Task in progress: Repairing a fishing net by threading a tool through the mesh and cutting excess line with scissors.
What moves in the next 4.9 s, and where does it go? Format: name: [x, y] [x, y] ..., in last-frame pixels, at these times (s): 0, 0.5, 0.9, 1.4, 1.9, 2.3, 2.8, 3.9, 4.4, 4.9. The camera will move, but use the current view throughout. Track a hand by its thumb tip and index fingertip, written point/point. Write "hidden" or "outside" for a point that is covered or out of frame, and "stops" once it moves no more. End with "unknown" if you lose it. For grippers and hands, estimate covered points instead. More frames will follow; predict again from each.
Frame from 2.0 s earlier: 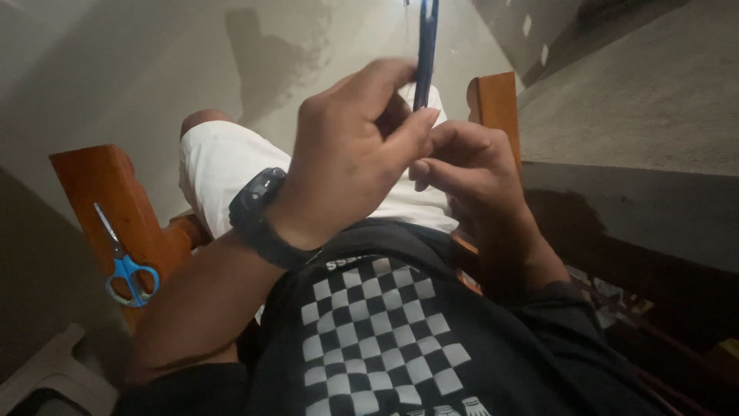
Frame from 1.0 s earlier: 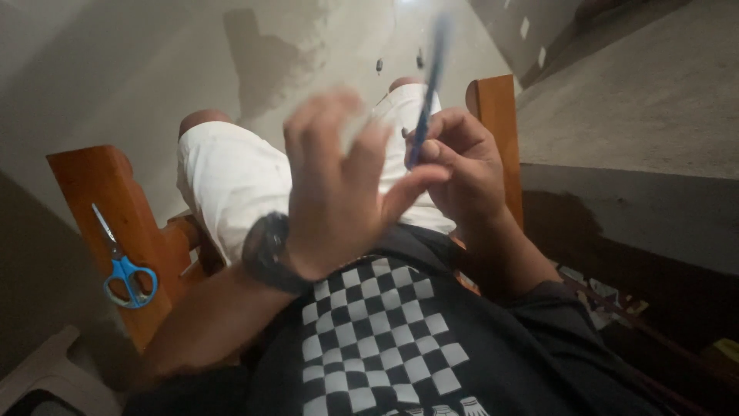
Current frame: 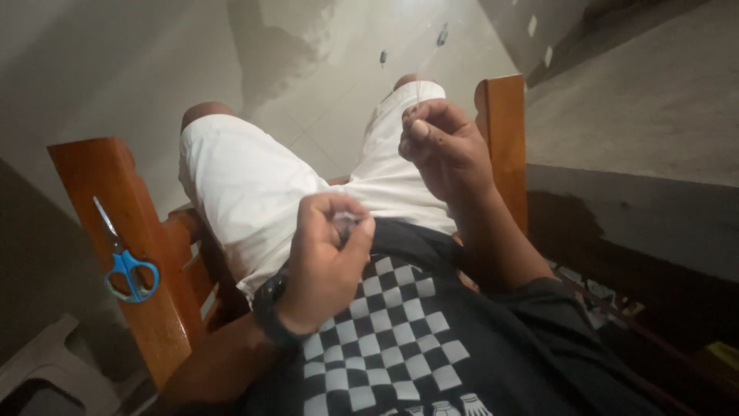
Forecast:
blue netting needle: [346, 223] [381, 230] [336, 232] [277, 168] [374, 152] [417, 148] [448, 185] [399, 246] [376, 165] [290, 206]
fishing net with weighted line: [416, 106] [413, 111] [426, 106] [431, 121] [435, 123] [430, 126] [428, 112] [423, 140] [448, 128] [433, 110]
left hand: [368, 225]/[353, 211] [395, 230]/[402, 227] [360, 211]/[374, 197] [311, 181]/[250, 121] [358, 167]/[372, 144] [405, 156]/[419, 137] [465, 195]/[462, 196] [417, 209]/[407, 190] [364, 148]/[360, 134] [314, 207]/[319, 205]
right hand: [416, 128]/[417, 118] [412, 134]/[410, 126] [427, 130]/[426, 122] [428, 146]/[428, 144] [436, 152]/[432, 146] [429, 174]/[426, 175] [426, 178]/[416, 163] [443, 164]/[448, 149] [428, 180]/[431, 161] [426, 139]/[424, 131]

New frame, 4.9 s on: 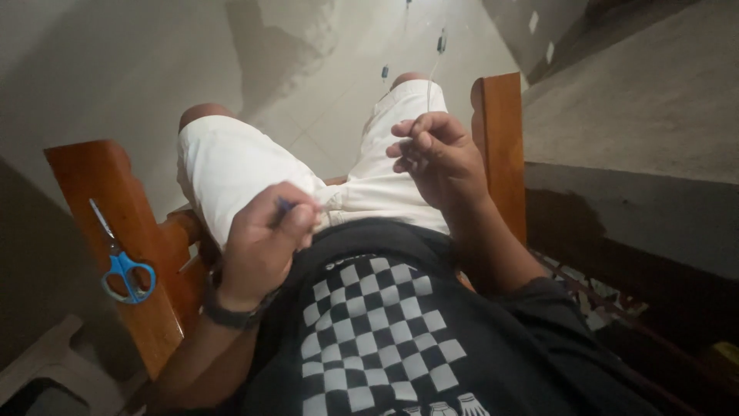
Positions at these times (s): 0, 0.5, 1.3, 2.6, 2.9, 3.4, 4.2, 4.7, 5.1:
blue netting needle: [284, 206] [296, 246] [390, 139] [377, 250] [380, 193] [270, 168] [327, 214] [369, 235] [377, 249]
fishing net with weighted line: [427, 109] [421, 101] [416, 130] [412, 138] [418, 136] [412, 117] [409, 117] stops
left hand: [307, 206]/[313, 204] [312, 250]/[325, 233] [377, 142]/[391, 138] [396, 201]/[393, 199] [383, 159]/[386, 130] [269, 163]/[278, 159] [344, 201]/[348, 188] [367, 231]/[368, 234] [381, 244]/[376, 252]
right hand: [421, 137]/[418, 130] [418, 125]/[415, 119] [417, 176]/[410, 175] [429, 171]/[424, 163] [421, 188]/[416, 178] [417, 152]/[412, 145] [410, 142]/[406, 132] [405, 145]/[401, 137] [409, 139]/[408, 127]

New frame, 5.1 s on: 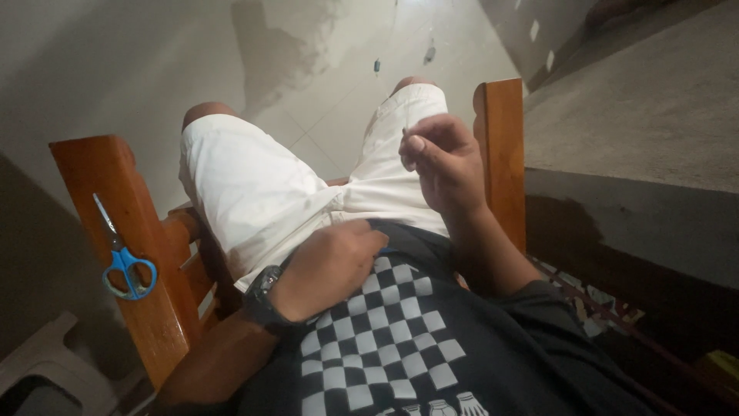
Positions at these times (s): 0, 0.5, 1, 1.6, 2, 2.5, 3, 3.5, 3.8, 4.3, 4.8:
blue netting needle: [378, 250] [387, 266] [393, 232] [405, 167] [427, 166] [432, 274] [409, 248] [419, 243] [392, 186] [334, 206] [367, 215]
fishing net with weighted line: [408, 122] [405, 132] [412, 132] [414, 133] [415, 116] [403, 137] [412, 130] [412, 127] [415, 126] [406, 133] [404, 128]
left hand: [383, 244]/[377, 252] [385, 256]/[382, 261] [362, 213]/[368, 182] [346, 184]/[366, 191] [417, 173]/[462, 151] [433, 294]/[449, 285] [415, 232]/[397, 213] [422, 213]/[405, 204] [379, 177]/[379, 158] [363, 203]/[366, 185] [365, 215]/[367, 217]
right hand: [412, 141]/[412, 129] [411, 174]/[411, 168] [425, 184]/[428, 179] [424, 179]/[424, 173] [418, 184]/[420, 173] [415, 166]/[423, 159] [420, 172]/[429, 165] [423, 173]/[431, 166] [424, 175]/[429, 168] [411, 167]/[416, 154] [404, 162]/[409, 139]

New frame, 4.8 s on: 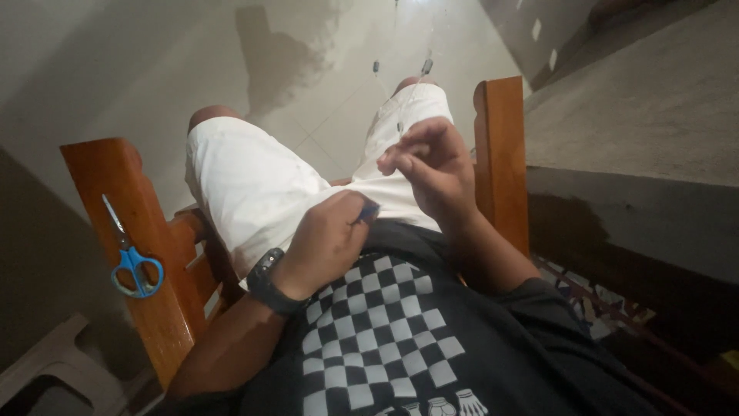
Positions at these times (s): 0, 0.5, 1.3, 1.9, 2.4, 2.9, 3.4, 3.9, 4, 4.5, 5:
blue netting needle: [367, 213] [293, 202] [161, 199] hidden hidden hidden hidden hidden hidden hidden hidden
blue-handled scissors: [129, 254] [129, 254] [129, 254] [129, 254] [129, 254] [134, 261] [331, 163] [355, 147] [357, 147] [230, 196] [138, 256]
fishing net with weighted line: [402, 126] [416, 111] [428, 105] [415, 108] [389, 127] [388, 114] [393, 109] [401, 108] [401, 108] [400, 98] [429, 83]
left hand: [365, 213]/[367, 215] [326, 189]/[324, 189] [115, 221]/[157, 193] [275, 269]/[240, 279] [277, 298]/[253, 315] [142, 285]/[122, 275] [317, 181]/[320, 146] [333, 160]/[340, 131] [332, 159]/[340, 132] [241, 219]/[219, 189] [139, 276]/[115, 255]
right hand: [402, 160]/[407, 136] [416, 129]/[410, 131] [451, 126]/[451, 125] [438, 115]/[436, 124] [417, 128]/[411, 131] [409, 144]/[407, 131] [403, 136]/[401, 118] [406, 137]/[407, 116] [407, 136]/[406, 116] [400, 123]/[398, 107] [444, 92]/[436, 98]

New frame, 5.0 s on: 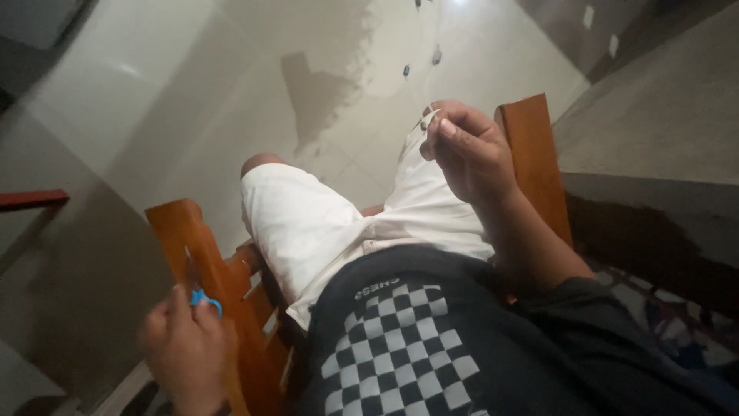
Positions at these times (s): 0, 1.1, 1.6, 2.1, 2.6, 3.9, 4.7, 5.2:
blue netting needle: hidden [337, 150] [167, 280] [97, 318] [59, 350] outside outside outside
blue-handled scissors: [197, 292] [193, 307] stops
fishing net with weighted line: [424, 122] [362, 118] [226, 209] [195, 213] [194, 222] [134, 276] [125, 303] [115, 315]
left hand: [202, 307]/[183, 290] [306, 90]/[312, 95] [128, 255]/[137, 241] [19, 297]/[51, 272] outside outside outside outside
right hand: [441, 128]/[432, 136] [436, 161]/[430, 161] [306, 161]/[300, 159] [305, 158]/[306, 159] [264, 148]/[263, 149] [383, 149]/[385, 135] [380, 152]/[384, 135] [329, 179]/[327, 174]

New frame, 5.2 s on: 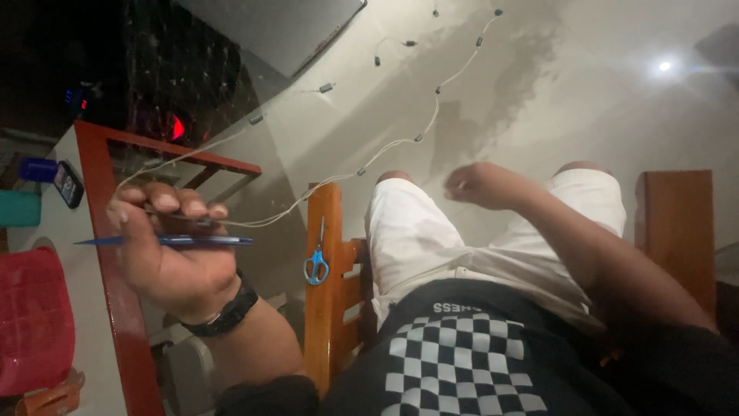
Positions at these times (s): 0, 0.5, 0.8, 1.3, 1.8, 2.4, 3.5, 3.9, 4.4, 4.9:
blue netting needle: [167, 240] [159, 234] [160, 233] [160, 232] [167, 232] [176, 229] [231, 207] [246, 198] [305, 169] hidden
fishing net with weighted line: [294, 205] [281, 196] [283, 198] [287, 196] [307, 199] [301, 205] [324, 195] [339, 192] [390, 176] [499, 177]
left hand: [124, 214]/[143, 201] [116, 205]/[136, 195] [116, 203]/[134, 192] [117, 202]/[132, 191] [124, 201]/[142, 192] [141, 196]/[156, 186] [207, 171]/[226, 169] [230, 160]/[243, 160] [302, 134]/[319, 136] [396, 236]/[395, 245]
right hand: [447, 194]/[446, 192] [426, 208]/[447, 218] [419, 193]/[429, 201] [336, 178]/[330, 174] [379, 161]/[377, 169] [346, 223]/[340, 212] [430, 185]/[426, 192] [411, 219]/[405, 215] [457, 212]/[447, 215] [510, 197]/[502, 192]

